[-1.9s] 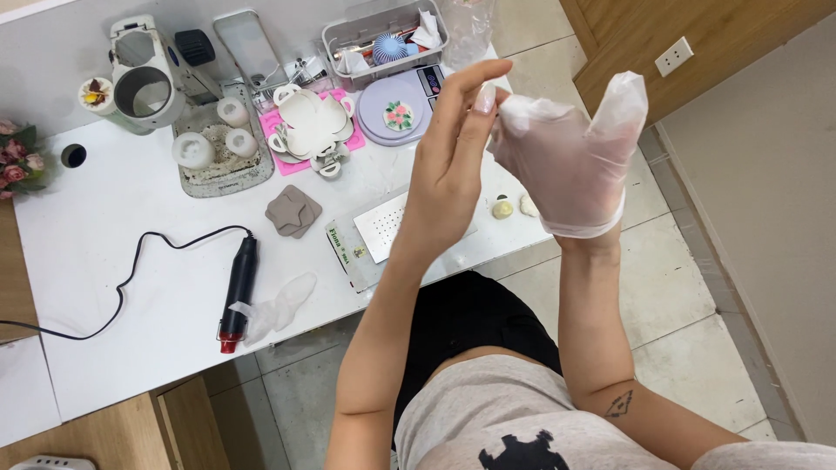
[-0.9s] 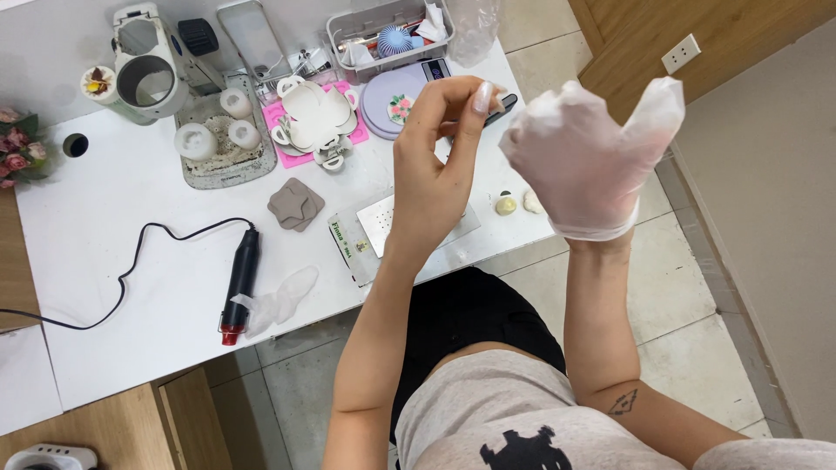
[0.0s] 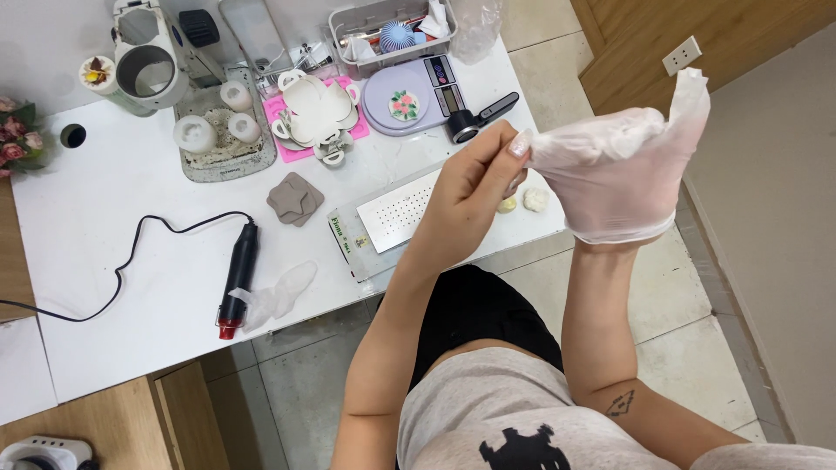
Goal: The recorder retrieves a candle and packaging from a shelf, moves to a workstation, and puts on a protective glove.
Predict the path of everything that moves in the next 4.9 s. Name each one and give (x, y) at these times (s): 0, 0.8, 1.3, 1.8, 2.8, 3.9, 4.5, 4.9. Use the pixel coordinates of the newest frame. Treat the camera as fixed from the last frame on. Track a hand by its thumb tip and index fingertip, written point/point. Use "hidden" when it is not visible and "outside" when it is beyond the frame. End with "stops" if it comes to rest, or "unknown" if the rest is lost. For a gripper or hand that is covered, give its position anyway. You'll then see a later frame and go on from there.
translucent white disposable glove: (617, 170) (599, 128) (611, 173) (581, 184) (591, 175) (588, 191) (599, 190) (602, 186)
left hand: (514, 143)/(520, 172) (583, 198)/(573, 209) (577, 203)/(535, 176) (504, 123)/(494, 132) (512, 133)/(485, 133) (552, 170)/(543, 165) (545, 173)/(548, 168) (523, 167)/(515, 160)
right hand: (548, 131)/(614, 85) (512, 168)/(561, 126) (530, 134)/(556, 129) (623, 121)/(564, 151) (531, 119)/(545, 131) (603, 157)/(599, 108) (598, 158)/(622, 108) (659, 185)/(634, 113)

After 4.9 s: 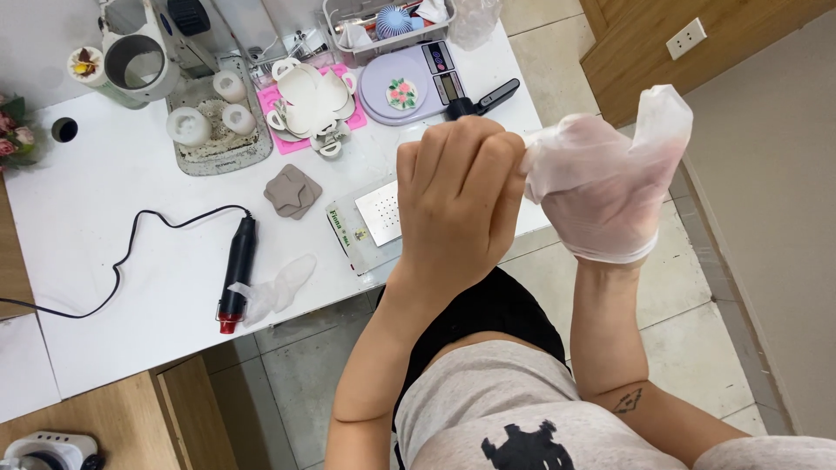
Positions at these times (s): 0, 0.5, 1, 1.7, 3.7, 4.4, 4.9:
translucent white disposable glove: (606, 180) (601, 195) (606, 192) (603, 190) (566, 200) (539, 201) (540, 200)
left hand: (524, 162)/(515, 154) (526, 145)/(513, 153) (534, 151)/(499, 140) (494, 132)/(483, 134) (454, 129)/(451, 135) (426, 128)/(424, 125) (427, 127)/(424, 131)
right hand: (666, 178)/(640, 102) (686, 185)/(582, 166) (685, 180)/(620, 136) (649, 176)/(604, 127) (512, 162)/(558, 133) (592, 164)/(529, 134) (572, 158)/(511, 138)

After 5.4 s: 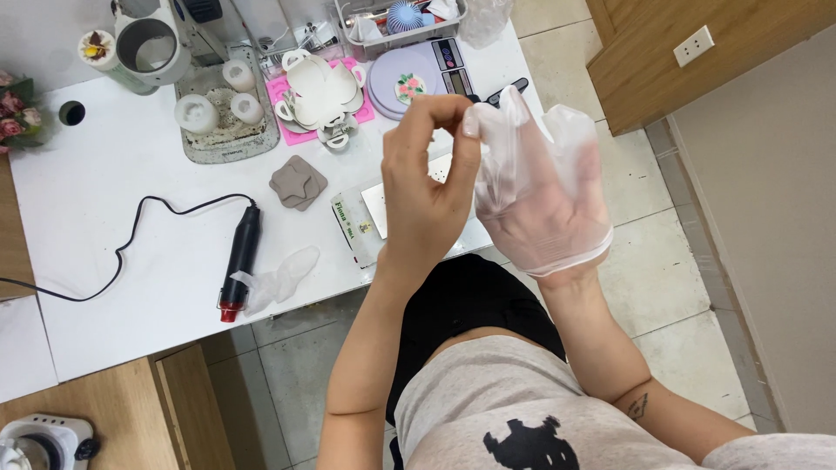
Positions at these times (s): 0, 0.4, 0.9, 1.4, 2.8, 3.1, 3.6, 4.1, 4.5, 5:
translucent white disposable glove: (546, 189) (554, 183) (581, 152) (571, 96) (616, 104) (615, 131) (590, 178) (588, 189) (582, 199) (568, 202)
left hand: (470, 123)/(466, 124) (477, 140)/(483, 146) (569, 226)/(524, 177) (514, 156)/(520, 154) (538, 223)/(536, 222) (514, 261)/(495, 262) (534, 110)/(531, 60) (525, 111)/(532, 84) (501, 115)/(492, 96) (492, 122)/(485, 106)
right hand: (600, 145)/(521, 107) (614, 137)/(552, 85) (656, 133)/(600, 65) (596, 86)/(617, 33) (698, 42)/outside (559, 86)/(617, 15) (602, 116)/(552, 87) (643, 126)/(533, 103) (587, 152)/(506, 111) (503, 148)/(505, 99)

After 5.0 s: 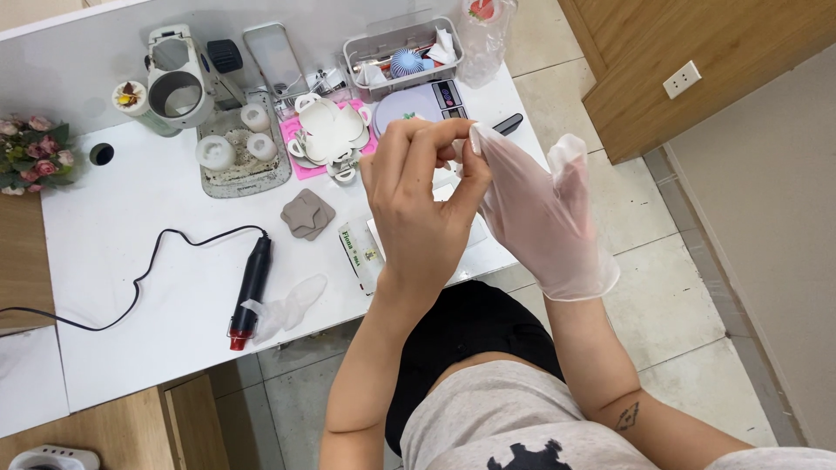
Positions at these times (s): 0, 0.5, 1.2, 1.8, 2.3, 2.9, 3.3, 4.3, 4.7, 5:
translucent white disposable glove: (551, 218) (561, 210) (562, 214) (582, 205) (605, 213) (610, 212) (621, 224) (640, 230) (625, 208) (631, 211)
left hand: (477, 148)/(470, 134) (517, 170)/(474, 118) (479, 151)/(475, 151) (509, 176)/(496, 141) (537, 214)/(548, 192) (523, 198)/(523, 188) (490, 214)/(490, 195) (515, 217)/(510, 198) (564, 230)/(526, 185) (555, 195)/(534, 189)
right hand: (493, 172)/(492, 129) (504, 162)/(504, 111) (515, 172)/(518, 144) (541, 165)/(544, 107) (599, 146)/(641, 130) (597, 214)/(545, 157) (708, 177)/(578, 168) (560, 181)/(595, 151) (698, 156)/(657, 127) (720, 166)/(666, 120)

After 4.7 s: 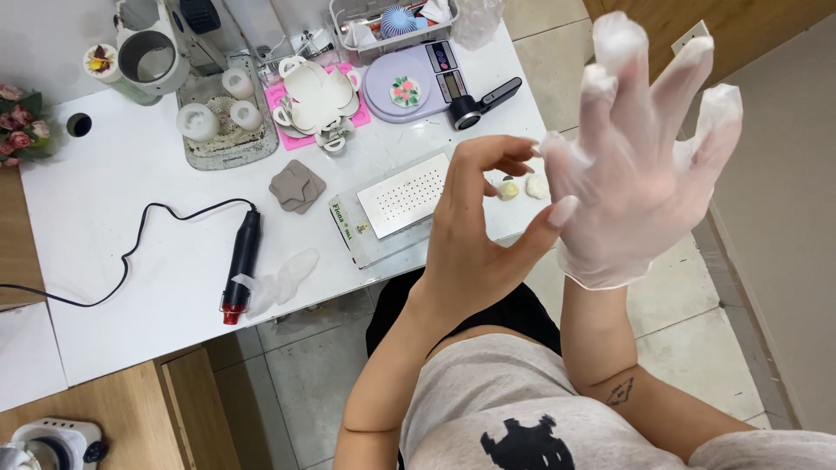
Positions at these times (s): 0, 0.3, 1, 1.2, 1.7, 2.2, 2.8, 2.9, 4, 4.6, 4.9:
translucent white disposable glove: (627, 176) (633, 179) (615, 176) (613, 178) (602, 183) (610, 138) (588, 115) (585, 114) (608, 158) (594, 173) (597, 170)
left hand: (559, 201)/(519, 151) (550, 162)/(528, 156) (488, 131)/(478, 143) (489, 143)/(480, 155) (480, 153)/(475, 159) (588, 278)/(541, 212) (559, 225)/(560, 231) (559, 233)/(559, 240) (492, 110)/(465, 118) (483, 96)/(480, 108) (466, 103)/(470, 124)
right hand: (708, 120)/(666, 86) (734, 127)/(678, 74) (598, 107)/(541, 88) (537, 138)/(535, 107) (577, 112)/(547, 87) (732, 97)/(673, 14) (675, 43)/outside (670, 48)/(623, 1) (725, 86)/(627, 54) (700, 135)/(571, 103) (719, 114)/(608, 96)

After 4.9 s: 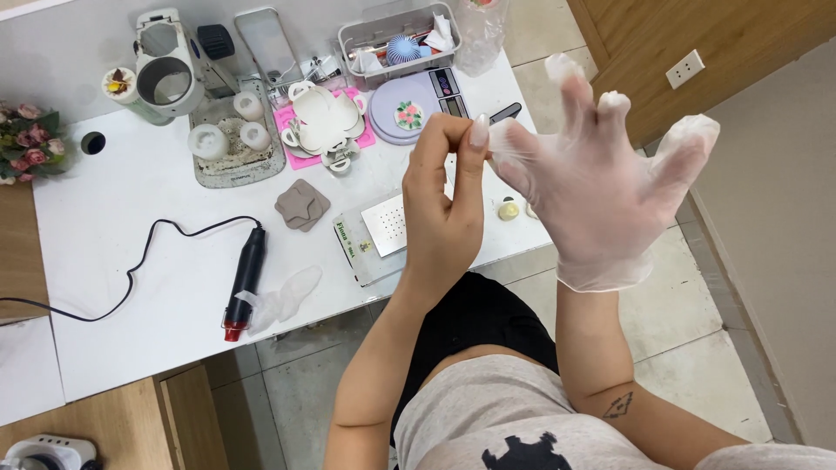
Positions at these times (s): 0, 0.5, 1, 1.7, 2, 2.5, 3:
translucent white disposable glove: (598, 193) (598, 196) (610, 192) (610, 194) (605, 203) (614, 210) (605, 212)
left hand: (474, 129)/(478, 148) (510, 129)/(492, 138) (515, 138)/(507, 131) (491, 150)/(495, 138) (534, 165)/(511, 128) (526, 140)/(502, 104) (514, 104)/(514, 123)
right hand: (712, 143)/(607, 126) (716, 138)/(596, 131) (736, 128)/(625, 116) (722, 151)/(595, 134) (696, 149)/(622, 145) (769, 165)/(642, 121) (734, 190)/(592, 145)

